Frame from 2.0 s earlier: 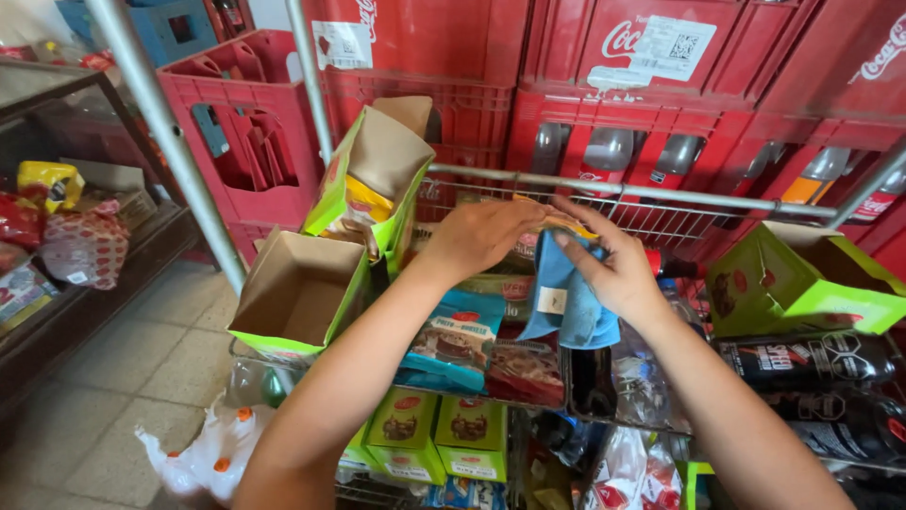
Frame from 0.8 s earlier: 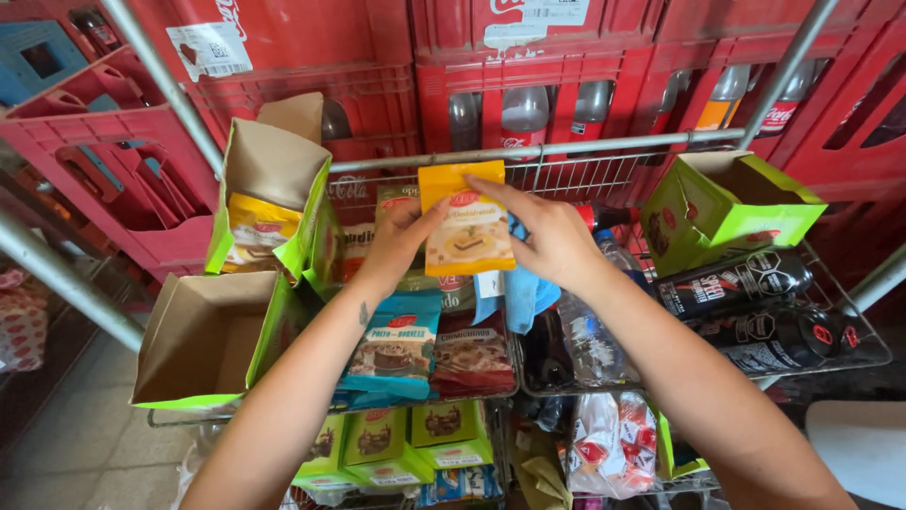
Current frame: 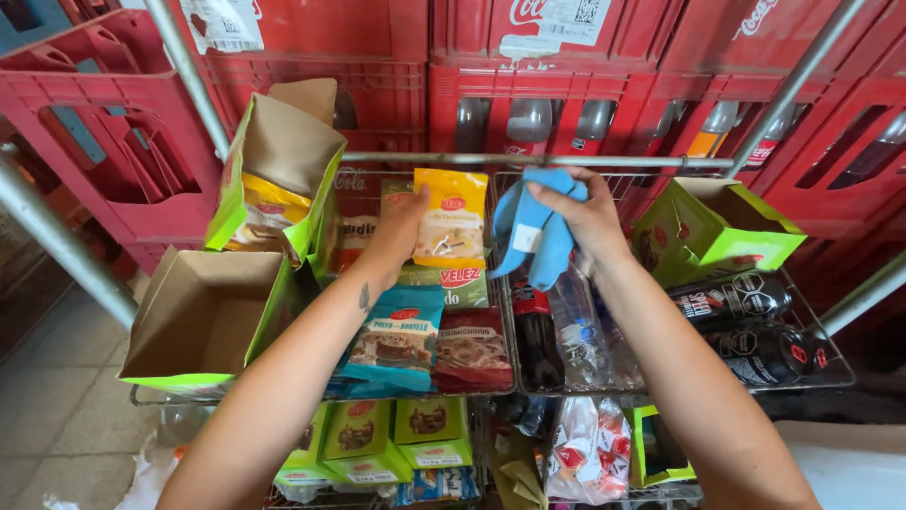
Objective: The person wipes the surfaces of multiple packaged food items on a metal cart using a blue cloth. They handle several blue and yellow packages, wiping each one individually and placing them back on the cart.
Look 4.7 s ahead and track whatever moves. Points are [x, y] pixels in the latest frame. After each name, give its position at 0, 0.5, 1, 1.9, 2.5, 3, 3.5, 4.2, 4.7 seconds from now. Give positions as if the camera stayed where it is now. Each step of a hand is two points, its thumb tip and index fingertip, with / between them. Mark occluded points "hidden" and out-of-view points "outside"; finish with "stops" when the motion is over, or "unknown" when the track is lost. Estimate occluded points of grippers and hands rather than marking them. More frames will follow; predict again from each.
yellow food packet: [450, 218] [475, 211] [459, 240] [457, 216] [449, 230] [449, 218] [445, 220] [447, 235] [454, 222]
blue cloth: [535, 227] [460, 259] [507, 242] [453, 254] [516, 221] [460, 249] [519, 218] [470, 243] [538, 207]
left hand: [444, 179]/[445, 199] [462, 198]/[469, 207] [455, 189]/[464, 197] [439, 193]/[453, 206] [433, 186]/[449, 212] [426, 186]/[445, 221] [419, 186]/[433, 210] [441, 193]/[466, 209] [430, 179]/[454, 187]
right hand: [525, 183]/[561, 168] [447, 277]/[442, 251] [503, 216]/[483, 182] [447, 273]/[429, 247] [517, 198]/[515, 162] [462, 258]/[439, 238] [520, 202]/[521, 174] [479, 251]/[459, 227] [543, 181]/[549, 160]

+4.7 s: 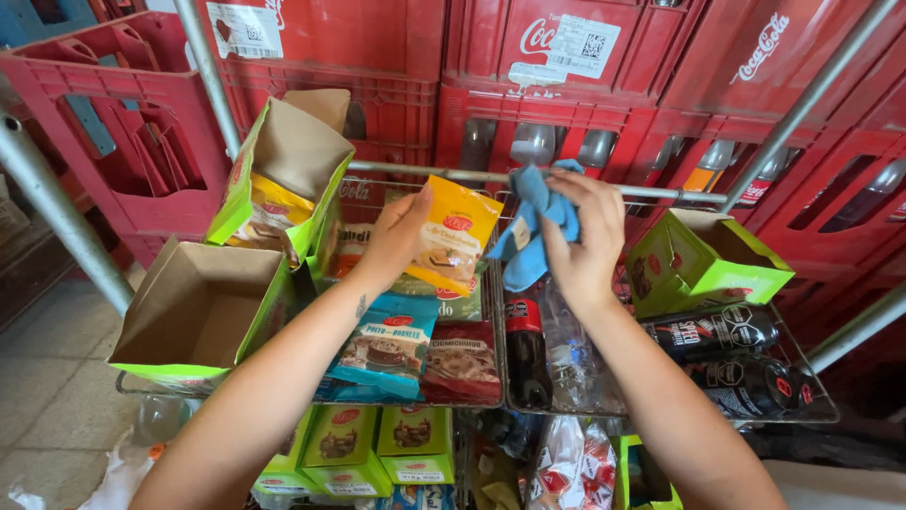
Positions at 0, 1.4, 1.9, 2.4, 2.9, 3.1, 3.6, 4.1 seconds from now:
yellow food packet: [452, 235] [450, 268] [437, 222] [443, 224] [455, 249] [450, 259] [470, 241] [452, 275]
blue cloth: [534, 227] [488, 273] [453, 301] [517, 253] [505, 262] [488, 269] [450, 280] [485, 284]
left hand: [431, 191]/[454, 201] [460, 216]/[473, 223] [424, 175]/[446, 179] [427, 177]/[450, 180] [455, 198]/[472, 210] [447, 209]/[455, 212] [460, 216]/[477, 232] [472, 218]/[491, 234]
right hand: [540, 202]/[547, 182] [478, 259]/[475, 238] [444, 304]/[448, 290] [510, 225]/[524, 223] [492, 242]/[505, 234] [477, 263]/[483, 247] [437, 295]/[426, 282] [475, 253]/[463, 236]

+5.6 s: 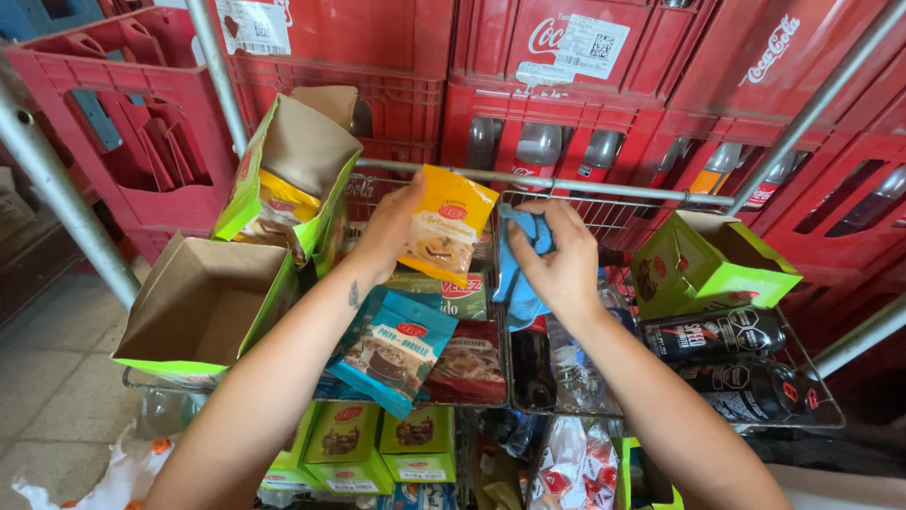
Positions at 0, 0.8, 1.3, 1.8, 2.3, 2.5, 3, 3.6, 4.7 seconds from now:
yellow food packet: [446, 224] [454, 243] [451, 235] [443, 278] [448, 232] [438, 211] [448, 219] [463, 207] [456, 233]
blue cloth: [521, 264] [505, 288] [473, 282] [478, 280] [503, 255] [509, 259] [499, 301] [514, 291] [530, 298]
left hand: [434, 172]/[449, 182] [442, 198]/[456, 205] [440, 193]/[446, 197] [462, 221]/[466, 225] [444, 189]/[450, 196] [416, 160]/[415, 165] [407, 177]/[424, 175] [481, 243]/[469, 214] [457, 181]/[456, 207]
right hand: [513, 226]/[517, 211] [477, 264]/[474, 243] [464, 298]/[449, 257] [478, 255]/[460, 234] [509, 226]/[510, 203] [516, 230]/[519, 201] [454, 258]/[467, 254] [482, 251]/[498, 242] [475, 244]/[485, 254]

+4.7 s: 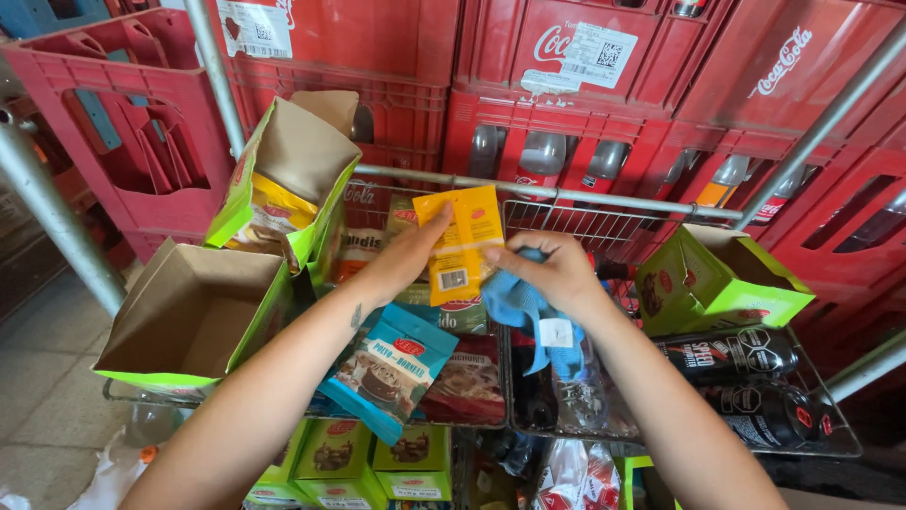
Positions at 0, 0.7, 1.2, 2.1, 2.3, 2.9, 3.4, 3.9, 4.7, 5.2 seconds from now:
blue cloth: [535, 312] [451, 271] [484, 252] [498, 250] [520, 254] [465, 279] [531, 267] [527, 260] [492, 324] [527, 278]
left hand: [465, 193]/[461, 217] [455, 222]/[464, 235] [460, 203]/[475, 214] [463, 198]/[468, 198] [452, 201]/[465, 215] [464, 200]/[460, 200] [462, 209]/[466, 211] [465, 213]/[467, 217] [456, 205]/[462, 220] [449, 208]/[469, 242]
right hand: [480, 255]/[490, 266] [429, 319]/[435, 299] [486, 246]/[474, 209] [498, 239]/[480, 213] [525, 228]/[511, 203] [461, 294]/[448, 283] [526, 237]/[530, 214] [537, 224]/[547, 205] [461, 313]/[453, 299] [535, 242]/[528, 222]

